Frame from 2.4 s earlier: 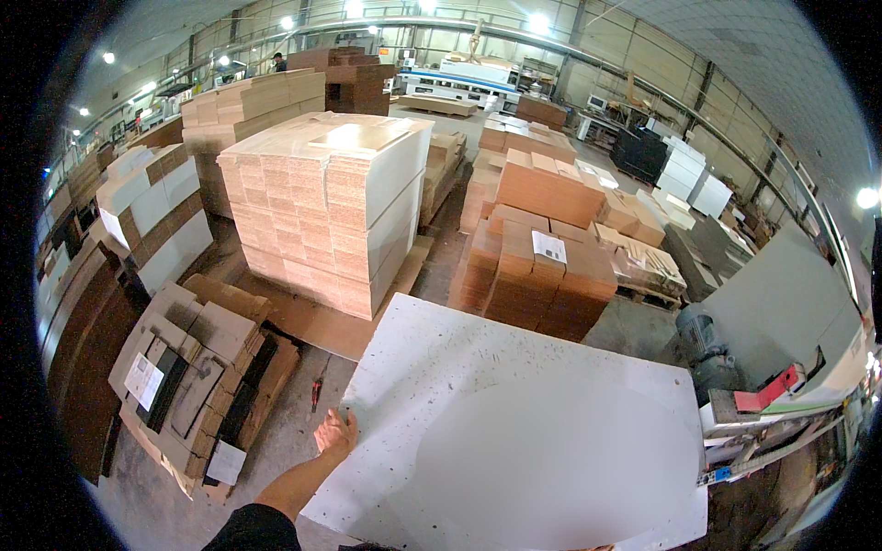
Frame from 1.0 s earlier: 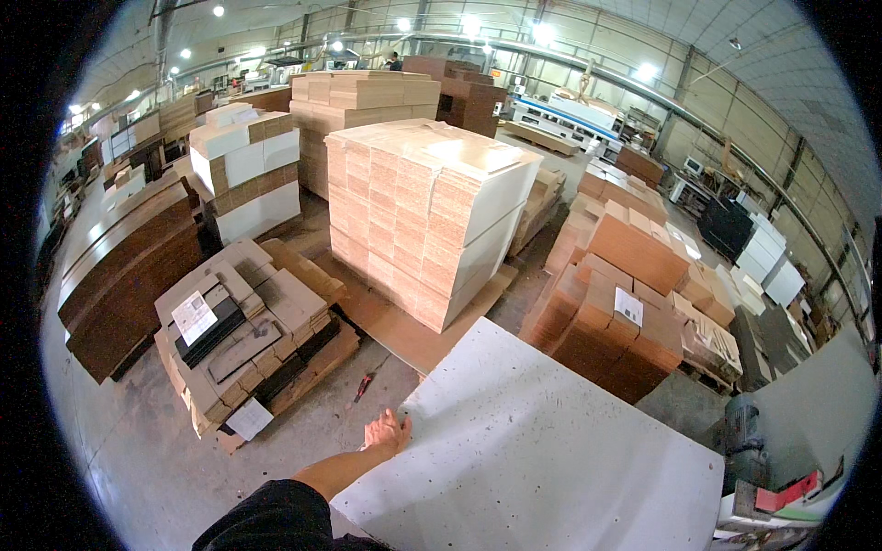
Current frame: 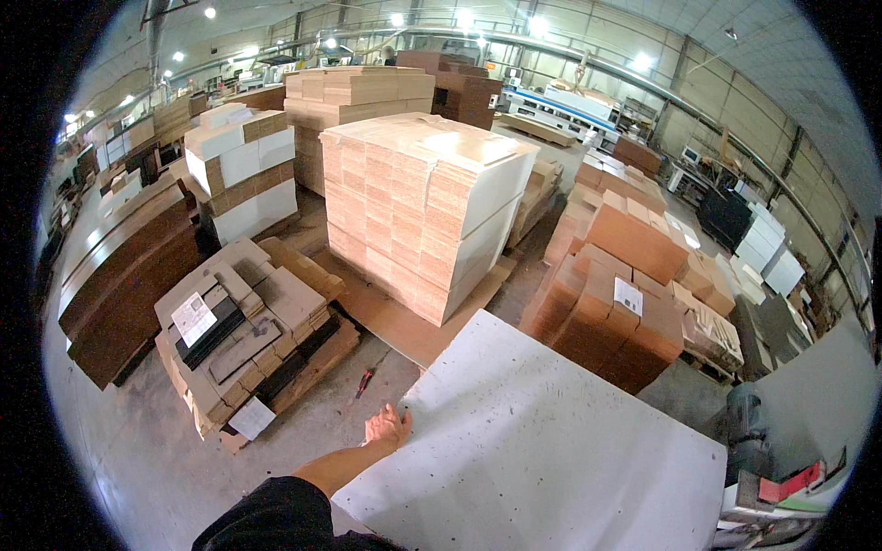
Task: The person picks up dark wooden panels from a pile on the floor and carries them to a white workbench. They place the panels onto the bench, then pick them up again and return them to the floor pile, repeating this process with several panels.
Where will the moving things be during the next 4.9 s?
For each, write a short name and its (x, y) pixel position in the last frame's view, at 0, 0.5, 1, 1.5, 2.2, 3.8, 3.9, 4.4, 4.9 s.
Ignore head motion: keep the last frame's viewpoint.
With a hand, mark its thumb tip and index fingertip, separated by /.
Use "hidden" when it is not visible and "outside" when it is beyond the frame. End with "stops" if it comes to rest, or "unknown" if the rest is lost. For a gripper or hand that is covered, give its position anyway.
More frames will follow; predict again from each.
left hand: (409, 415)/(390, 415) (409, 416)/(391, 416) (409, 416)/(390, 415) (409, 415)/(390, 416) (409, 416)/(388, 413) (356, 398)/(344, 395) (358, 398)/(345, 395) (368, 401)/(352, 398) (365, 402)/(349, 399)

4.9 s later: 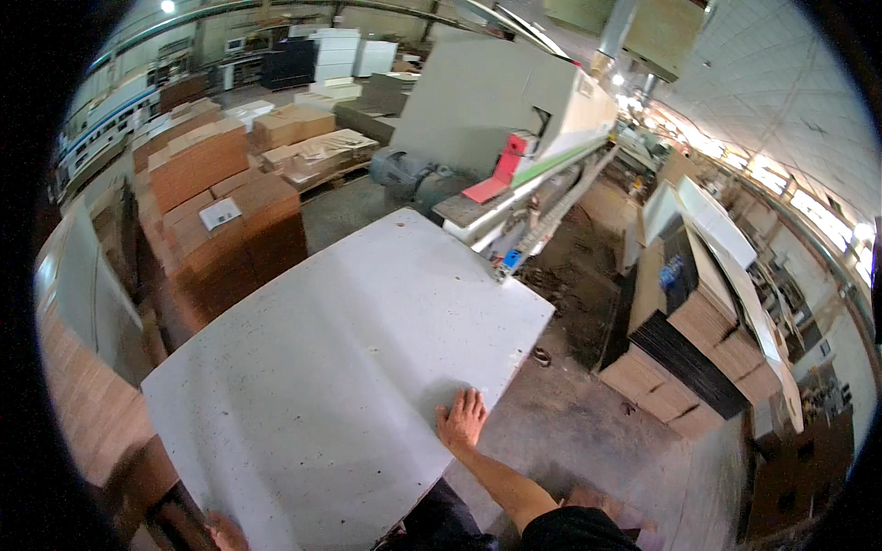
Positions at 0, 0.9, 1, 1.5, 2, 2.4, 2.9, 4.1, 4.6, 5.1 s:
left hand: (216, 512)/(213, 524) (228, 504)/(231, 519) (227, 505)/(229, 520) (229, 506)/(226, 520) (230, 518)/(233, 527) (217, 513)/(219, 525) (214, 510)/(215, 523) (225, 510)/(226, 525) stops

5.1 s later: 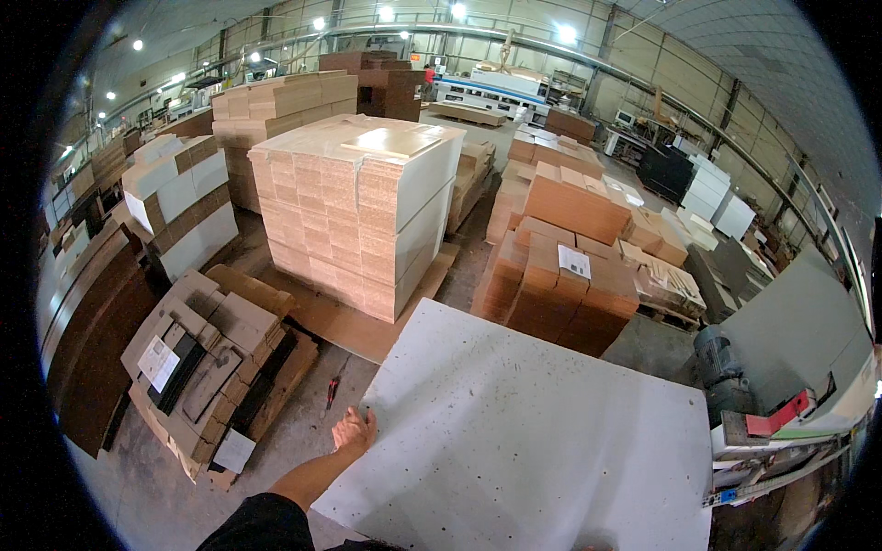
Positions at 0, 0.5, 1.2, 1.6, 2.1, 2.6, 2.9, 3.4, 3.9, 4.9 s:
left hand: (371, 414)/(353, 416) (371, 415)/(353, 416) (370, 414)/(353, 416) (369, 414)/(351, 415) (367, 415)/(350, 415) (366, 413)/(349, 414) (367, 413)/(349, 414) (355, 401)/(338, 396) (365, 412)/(348, 408) (363, 402)/(343, 399)

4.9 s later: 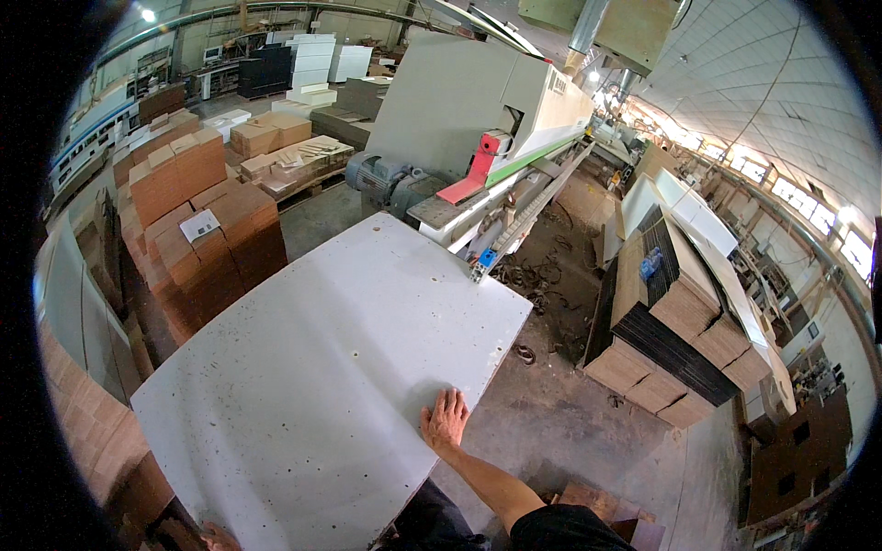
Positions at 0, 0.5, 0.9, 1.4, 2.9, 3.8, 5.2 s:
dark brown wooden panel: hidden hidden hidden (522, 197) (522, 197) (522, 197) (508, 226)
left hand: (210, 519)/(208, 535) (210, 519)/(206, 534) (209, 520)/(204, 534) (208, 521)/(200, 531) (200, 520)/(189, 528) (422, 262)/(412, 276) (362, 409)/(364, 390)
right hand: (427, 410)/(445, 392) (426, 410)/(444, 392) (425, 410)/(443, 392) (425, 411)/(443, 391) (421, 417)/(433, 396) (473, 346)/(473, 331) (435, 278)/(413, 271)

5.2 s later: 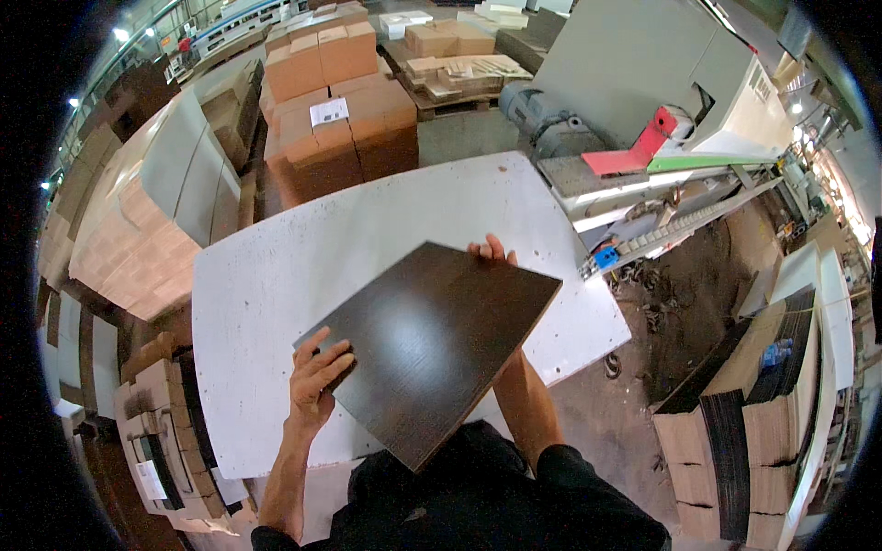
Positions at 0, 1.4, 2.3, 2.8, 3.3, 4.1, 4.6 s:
dark brown wooden panel: (427, 344) (312, 458) (315, 353) (381, 363) (396, 366) (391, 356) (403, 358)
dark brown wooden panel: hidden hidden hidden (759, 216) (759, 216) (759, 216) (695, 210)
left hand: (345, 371)/(350, 357) (320, 361)/(306, 356) (313, 382)/(298, 374) (303, 375)/(292, 367) (303, 376)/(291, 367) (300, 392)/(283, 380) (325, 377)/(315, 367)
right hand: (517, 262)/(491, 244) (435, 334)/(455, 332) (454, 349)/(462, 336) (443, 347)/(450, 334) (444, 344)/(452, 331) (576, 273)/(571, 274) (619, 244)/(608, 244)

